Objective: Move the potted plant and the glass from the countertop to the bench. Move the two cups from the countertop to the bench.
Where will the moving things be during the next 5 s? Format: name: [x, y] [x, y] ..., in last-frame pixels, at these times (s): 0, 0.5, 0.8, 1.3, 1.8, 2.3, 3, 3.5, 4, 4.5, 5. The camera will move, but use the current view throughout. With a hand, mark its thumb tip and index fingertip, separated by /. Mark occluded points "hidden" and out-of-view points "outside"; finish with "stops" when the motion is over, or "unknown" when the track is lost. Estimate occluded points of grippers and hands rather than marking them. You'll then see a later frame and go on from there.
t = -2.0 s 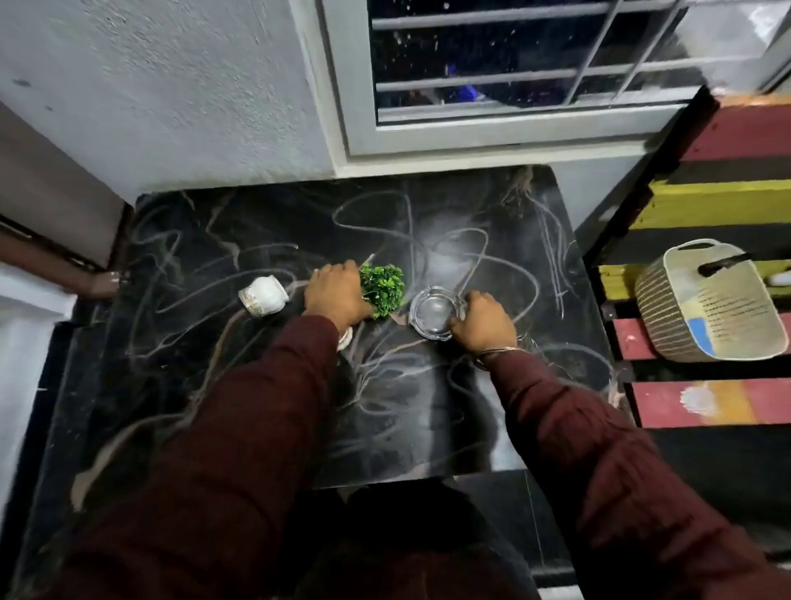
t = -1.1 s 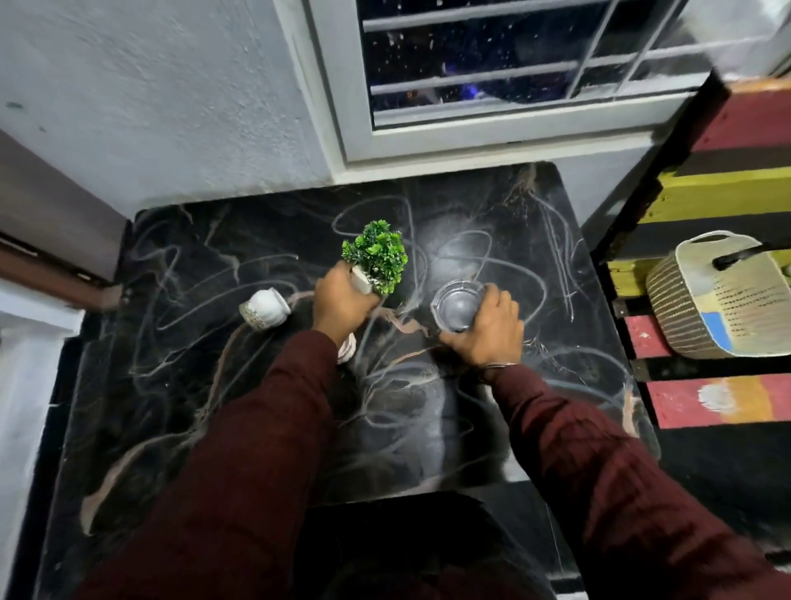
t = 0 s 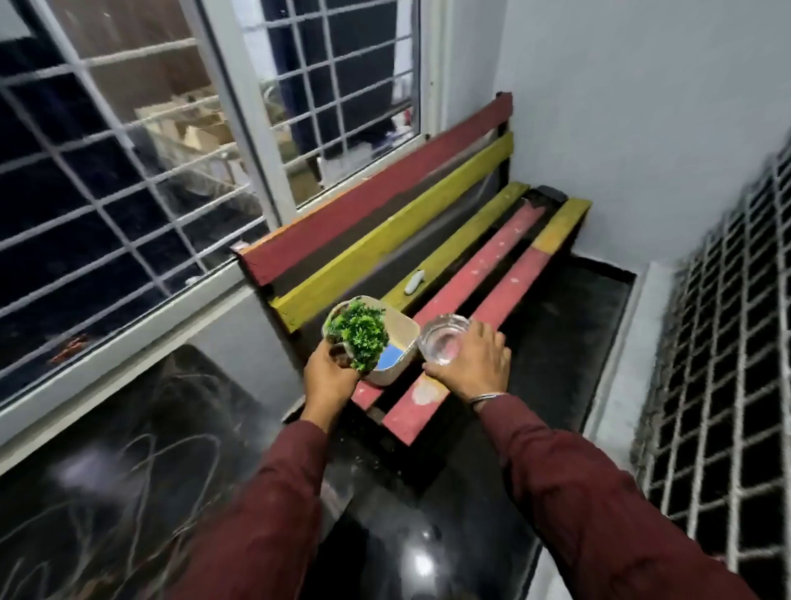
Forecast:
small green potted plant: [356, 335] [440, 274] [456, 254] [502, 246] [498, 283] [498, 295] stops
clear glass: [444, 340] [502, 282] [520, 267] [545, 252] [521, 275] [513, 287] hidden hidden hidden hidden hidden
left hand: [362, 369]/[351, 346] [441, 302]/[436, 288] [471, 269]/[454, 256] [517, 251]/[501, 244] [506, 292]/[498, 282] [508, 301]/[496, 294] [488, 262]/[468, 243] [446, 197]/[425, 169] [323, 245]/[284, 222] [85, 529]/[6, 542] outside
right hand: [423, 368]/[466, 330] [489, 298]/[520, 276] [504, 276]/[537, 260] [539, 258]/[557, 243] [520, 284]/[531, 268] [511, 297]/[521, 275] [506, 239]/[515, 217] [464, 169]/[472, 142] [344, 220]/[329, 184] [147, 434]/[125, 397] outside

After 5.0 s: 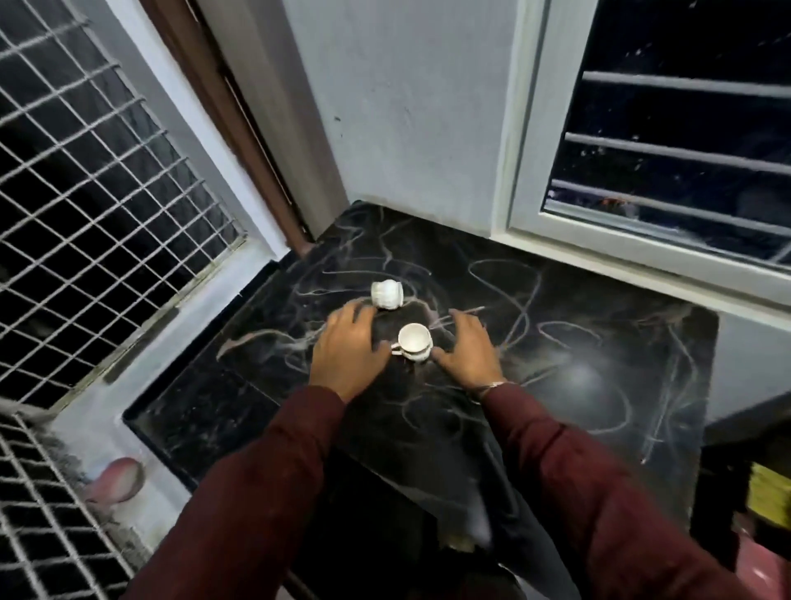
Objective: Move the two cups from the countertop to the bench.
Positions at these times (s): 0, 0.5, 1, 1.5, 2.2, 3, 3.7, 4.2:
white cup: [387, 294] [392, 297] [404, 306] [493, 318] outside outside outside outside
white cup: [414, 341] [412, 345] [433, 334] [539, 365] outside hidden outside outside
left hand: [382, 345]/[367, 314] [378, 306]/[382, 281] [386, 314]/[388, 289] [471, 334]/[479, 300] outside outside outside outside
right hand: [430, 353]/[452, 317] [395, 349]/[414, 316] [405, 324]/[431, 320] [510, 368]/[547, 352] outside unknown

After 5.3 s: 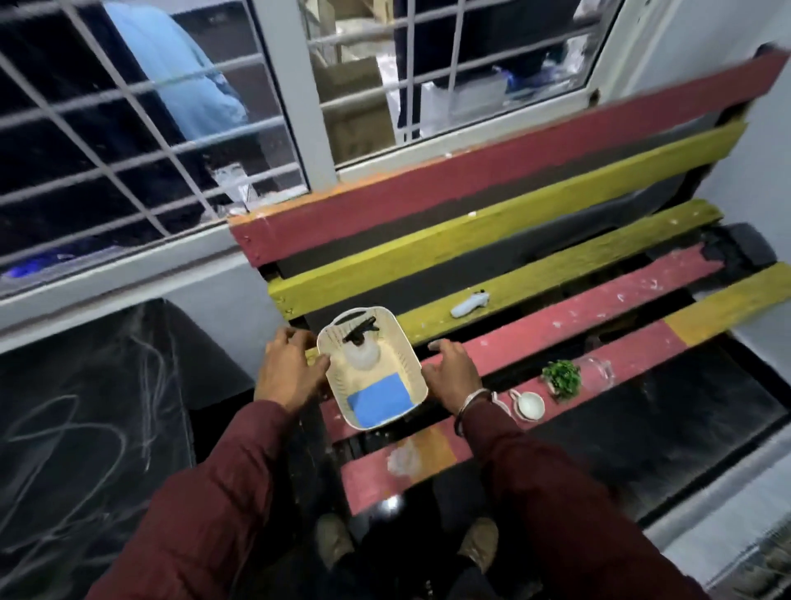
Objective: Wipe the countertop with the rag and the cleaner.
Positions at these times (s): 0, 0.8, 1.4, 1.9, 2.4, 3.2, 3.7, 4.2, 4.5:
spray bottle with black nozzle: [361, 346] [361, 346] [365, 340] [308, 305] outside outside outside outside outside
blue rag: [379, 400] [379, 400] [370, 396] [348, 354] [79, 439] outside outside outside outside
left hand: [325, 357]/[312, 344] [346, 338]/[339, 319] [363, 336]/[359, 333] [301, 301]/[298, 300] outside outside outside outside outside
right hand: [429, 369]/[431, 352] [385, 370]/[398, 360] [385, 381]/[394, 381] [355, 338]/[362, 334] [115, 419]/[84, 395] outside outside outside outside

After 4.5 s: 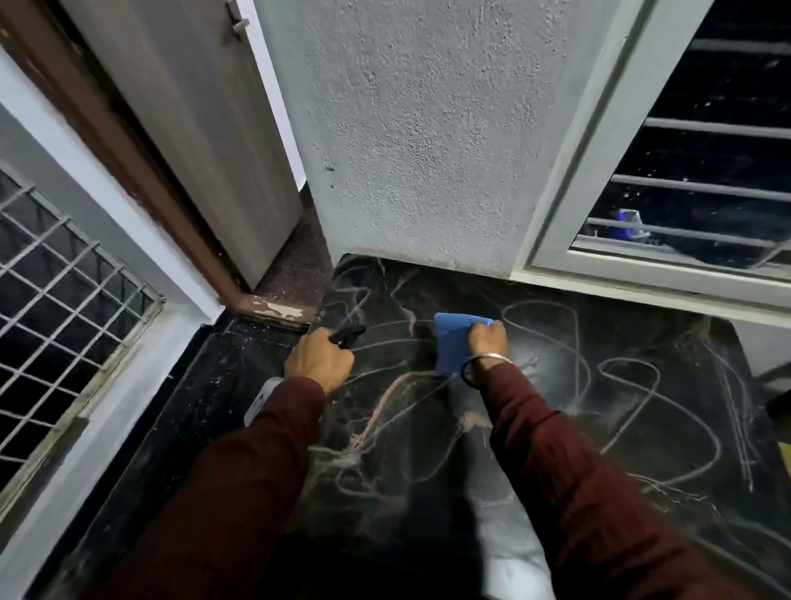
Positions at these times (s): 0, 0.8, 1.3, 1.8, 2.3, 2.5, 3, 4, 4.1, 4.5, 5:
spray bottle with black nozzle: [287, 386] [306, 324] [314, 312] [313, 313] [282, 312] [275, 318] [281, 326] [276, 334] [276, 334] [318, 328] [347, 336]
blue rag: [459, 343] [418, 340] [362, 287] [344, 278] [345, 314] [431, 294] [433, 305] [385, 341] [356, 343] [506, 306] [491, 317]
left hand: [341, 351]/[337, 342] [327, 297]/[333, 296] [322, 297]/[332, 290] [321, 297]/[328, 295] [312, 292]/[317, 294] [307, 296]/[308, 304] [318, 304]/[323, 305] [332, 313]/[336, 312] [332, 313]/[337, 314] [362, 308]/[364, 311] [393, 314]/[393, 317]
right hand: [478, 327]/[482, 329] [397, 348]/[430, 334] [339, 303]/[353, 283] [328, 296]/[333, 278] [348, 337]/[339, 316] [414, 310]/[427, 297] [419, 325]/[427, 311] [361, 364]/[373, 353] [331, 372]/[338, 358] [484, 315]/[501, 306] [482, 336]/[486, 319]

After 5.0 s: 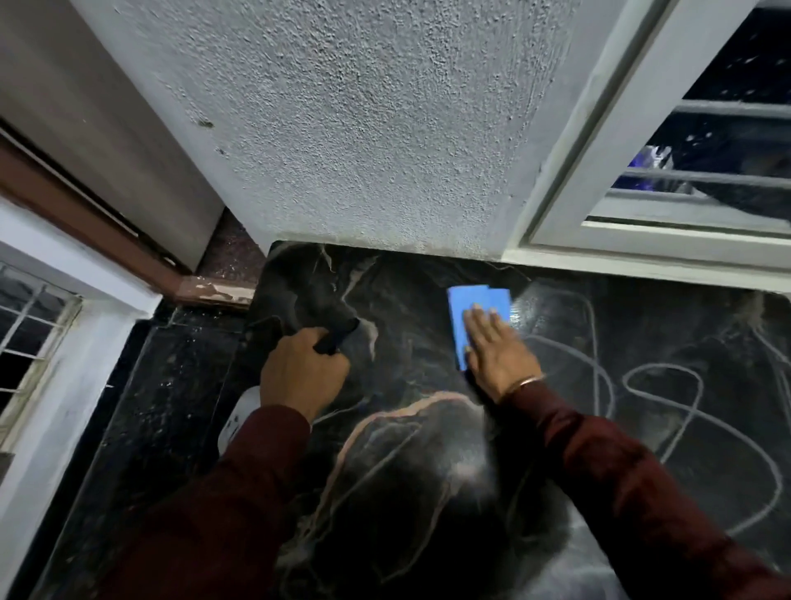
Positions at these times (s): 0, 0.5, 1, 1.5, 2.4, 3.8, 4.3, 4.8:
spray bottle with black nozzle: [266, 402] [283, 411] [275, 421] [226, 430] [46, 506] [136, 479] [273, 399] [308, 378]
blue rag: [478, 319] [474, 339] [459, 343] [384, 356] [201, 459] [421, 402] [563, 346] [391, 300]
left hand: [335, 351]/[337, 354] [353, 362]/[351, 374] [346, 368]/[345, 364] [295, 367]/[296, 353] [126, 432]/[123, 447] [222, 419]/[233, 416] [352, 356]/[355, 356] [376, 324]/[372, 330]
right hand: [468, 349]/[471, 319] [475, 385]/[465, 346] [463, 386]/[454, 352] [399, 399]/[389, 367] [224, 513]/[200, 481] [398, 448]/[412, 415] [546, 382]/[554, 364] [382, 343]/[381, 320]

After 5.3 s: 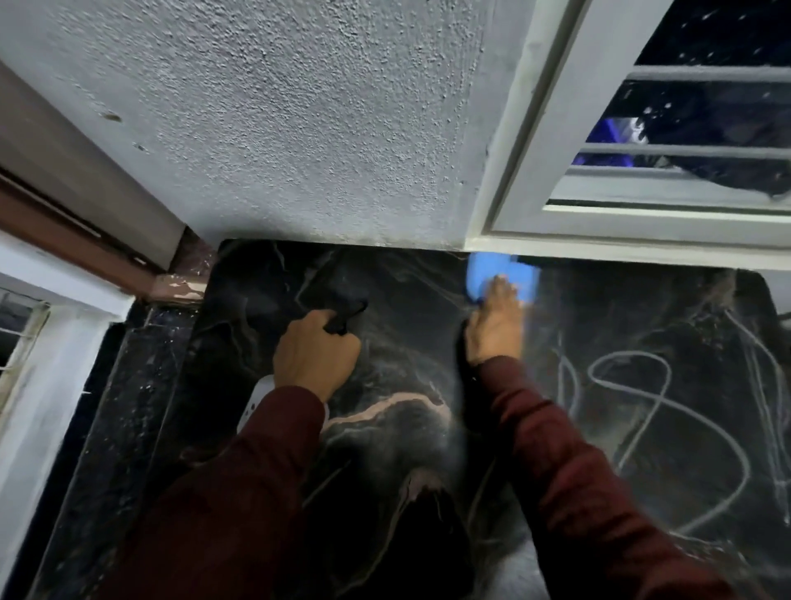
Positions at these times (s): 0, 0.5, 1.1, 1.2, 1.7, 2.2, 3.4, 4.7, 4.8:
spray bottle with black nozzle: [278, 388] [327, 394] [327, 416] [319, 419] [367, 443] [459, 434] [548, 383] [609, 436] [608, 447]
blue rag: [502, 278] [595, 304] [572, 368] [452, 394] [610, 449] [708, 380] [770, 283] [686, 451] [767, 441]
left hand: [344, 338]/[346, 340] [391, 345]/[393, 358] [397, 375]/[393, 386] [396, 377]/[390, 388] [458, 407]/[457, 412] [542, 398]/[538, 395] [600, 341]/[608, 352] [675, 392]/[670, 400] [673, 401]/[669, 411]
right hand: [481, 316]/[493, 290] [579, 335]/[583, 309] [547, 401]/[560, 368] [439, 453]/[439, 404] [572, 491]/[585, 453] [673, 406]/[684, 382] [751, 315]/[750, 293] [705, 512]/[682, 465] [780, 494]/[756, 449]

